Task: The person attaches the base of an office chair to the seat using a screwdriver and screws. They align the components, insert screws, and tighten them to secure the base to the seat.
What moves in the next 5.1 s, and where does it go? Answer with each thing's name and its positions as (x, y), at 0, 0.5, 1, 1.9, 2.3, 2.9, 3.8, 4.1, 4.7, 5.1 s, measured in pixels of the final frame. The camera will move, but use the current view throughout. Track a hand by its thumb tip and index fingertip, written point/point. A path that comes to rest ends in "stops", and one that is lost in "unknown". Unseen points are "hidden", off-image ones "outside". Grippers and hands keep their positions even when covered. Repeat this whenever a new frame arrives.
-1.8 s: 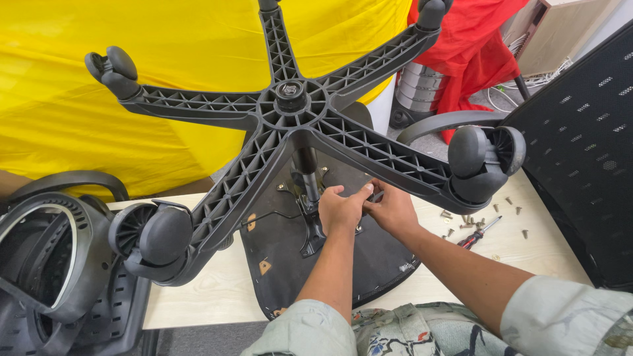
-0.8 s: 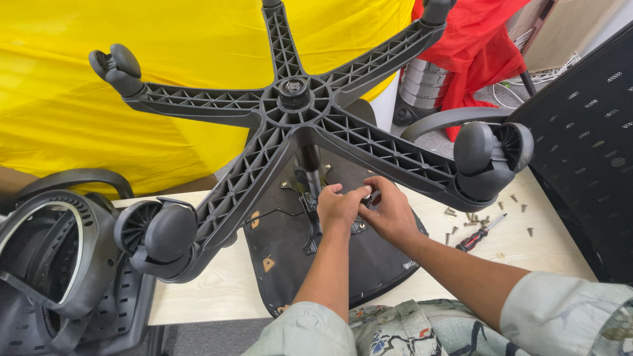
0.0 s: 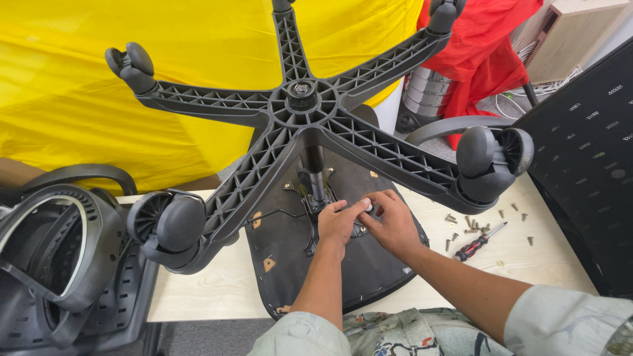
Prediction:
left hand: (366, 201)/(344, 204) (368, 202)/(349, 201) (369, 202)/(345, 200) (368, 200)/(342, 198) (368, 199)/(343, 197) (368, 198)/(342, 197) (370, 197)/(344, 197) (371, 198)/(351, 202) (367, 198)/(359, 191) (364, 212)/(356, 187)

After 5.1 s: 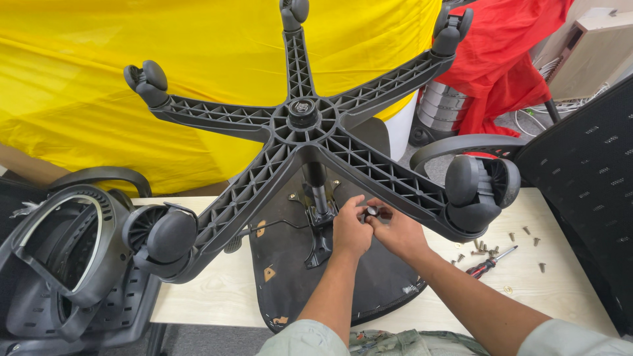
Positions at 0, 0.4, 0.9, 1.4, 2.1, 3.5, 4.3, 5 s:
left hand: (368, 222)/(362, 196) (370, 217)/(361, 203) (368, 214)/(364, 196) (365, 215)/(359, 207) (367, 211)/(367, 204) (374, 216)/(369, 210) (350, 197)/(359, 186) (354, 163)/(364, 168)

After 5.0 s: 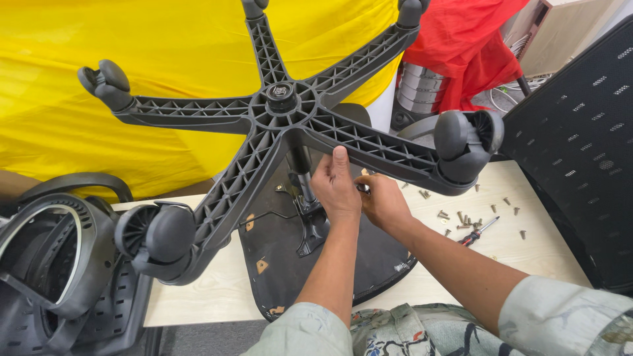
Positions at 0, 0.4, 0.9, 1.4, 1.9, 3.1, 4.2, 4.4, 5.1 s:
red and black screwdriver: (362, 189) (363, 196) (356, 198) (352, 196) (352, 194) (347, 196) (365, 215) (380, 220) (402, 249)
left hand: (338, 147)/(348, 152) (322, 153)/(341, 151) (358, 209)/(353, 188) (350, 199)/(344, 189) (350, 203)/(348, 192) (352, 202)/(344, 189) (346, 229)/(335, 212) (341, 245)/(334, 236) (349, 249)/(352, 252)
right hand: (358, 196)/(357, 181) (359, 198)/(359, 184) (363, 206)/(348, 189) (349, 202)/(355, 182) (346, 202)/(353, 185) (352, 200)/(341, 181) (369, 193)/(375, 188) (398, 194)/(401, 195) (438, 238)/(434, 246)

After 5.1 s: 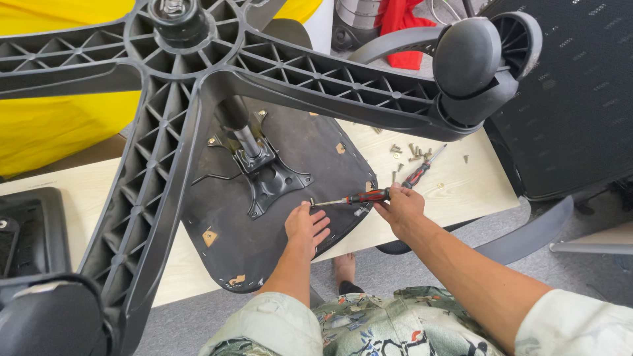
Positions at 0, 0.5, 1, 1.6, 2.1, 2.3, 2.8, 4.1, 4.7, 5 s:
black five-star chair base with casters: (183, 35) (183, 35) (183, 35) (183, 35) (183, 35) (183, 35) (183, 35) (183, 35) (193, 19) (186, 21)
black chair seat with metal mounting plate: (272, 183) (272, 183) (272, 183) (272, 183) (272, 183) (272, 183) (272, 183) (272, 183) (245, 197) (241, 209)
red and black screwdriver: (360, 198) (376, 213) (405, 236) (413, 234) (403, 245) (396, 249) (374, 230) (297, 191) (221, 197) (208, 239)
small metal screw: (313, 203) (325, 201) (388, 195) (446, 203) (499, 210) stops
left hand: (305, 205)/(308, 206) (324, 206)/(320, 204) (380, 194)/(383, 203) (381, 202)/(379, 193) (343, 218)/(346, 216) (330, 229)/(335, 226) (283, 237)/(280, 236) (196, 157)/(192, 153) (145, 68)/(149, 54) (99, 29)/(131, 33)
right hand: (395, 183)/(391, 191) (406, 208)/(395, 207) (391, 190)/(390, 201) (414, 192)/(412, 191) (404, 215)/(405, 218) (403, 224)/(398, 230) (365, 202)/(367, 211) (268, 165)/(265, 153) (217, 71)/(170, 115) (187, 120)/(159, 130)

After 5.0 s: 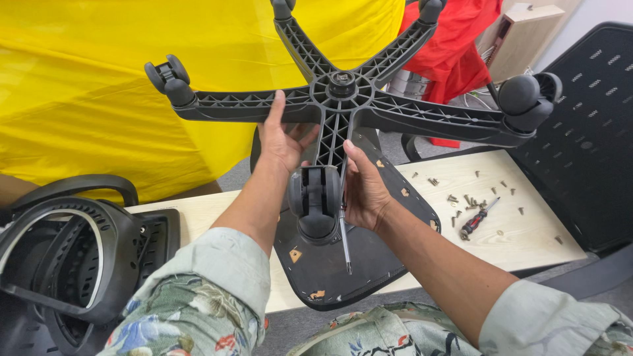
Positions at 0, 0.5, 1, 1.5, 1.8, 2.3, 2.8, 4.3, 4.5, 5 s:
black five-star chair base with casters: (341, 90) (347, 88) (342, 90) (342, 89) (342, 89) (342, 89) (342, 89) (365, 102) (362, 101) (368, 102)
black chair seat with metal mounting plate: (351, 213) (345, 212) (342, 216) (342, 212) (342, 212) (342, 212) (342, 212) (358, 229) (354, 228) (353, 228)
red and black screwdriver: (343, 222) (373, 212) (406, 197) (394, 198) (391, 242) (398, 279) (378, 277) hidden hidden hidden
left hand: (280, 97)/(281, 102) (298, 106)/(292, 107) (306, 119)/(300, 122) (279, 200)/(271, 196) (265, 239)/(260, 250) (270, 240)/(274, 241) (285, 252)/(286, 255) (354, 157)/(358, 140) (355, 138)/(372, 143) (369, 145)/(367, 147)
right hand: (348, 139)/(314, 151) (381, 134)/(347, 163) (403, 125)/(372, 139) (379, 163)/(366, 170) (375, 215)/(373, 216) (382, 247)/(381, 251) (352, 240)/(361, 249) (318, 169)/(397, 150) (316, 170)/(391, 137) (330, 177)/(366, 143)

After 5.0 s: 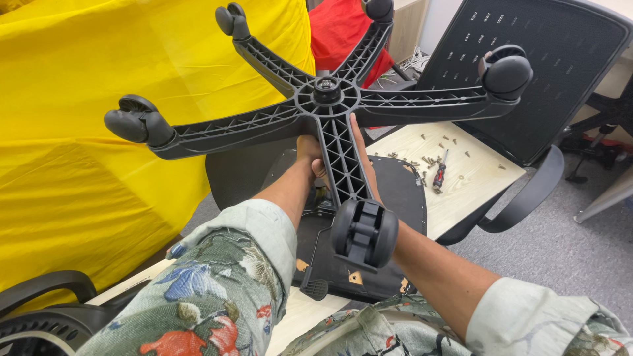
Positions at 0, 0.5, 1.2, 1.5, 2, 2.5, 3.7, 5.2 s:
black five-star chair base with casters: (326, 96) (319, 95) (293, 92) (298, 92) (293, 92) (303, 89) (302, 97) (277, 99)
black chair seat with metal mounting plate: (341, 216) (344, 217) (335, 190) (340, 190) (343, 199) (344, 197) (336, 209) (318, 216)
red and black screwdriver: hidden hidden (388, 181) (387, 180) (363, 172) (345, 157) (330, 187) hidden
left hand: (329, 140)/(326, 142) (322, 139)/(311, 144) (307, 131)/(302, 142) (310, 132)/(295, 139) (255, 173)/(257, 171) (245, 102)/(265, 118) (278, 101)/(293, 108) (267, 205)/(268, 217)
right hand: (315, 169)/(335, 133) (342, 159)/(356, 124) (343, 118)/(345, 133) (347, 115)/(344, 130) (332, 127)/(341, 143) (330, 83)/(313, 127) (314, 97)/(284, 127) (328, 131)/(303, 155)

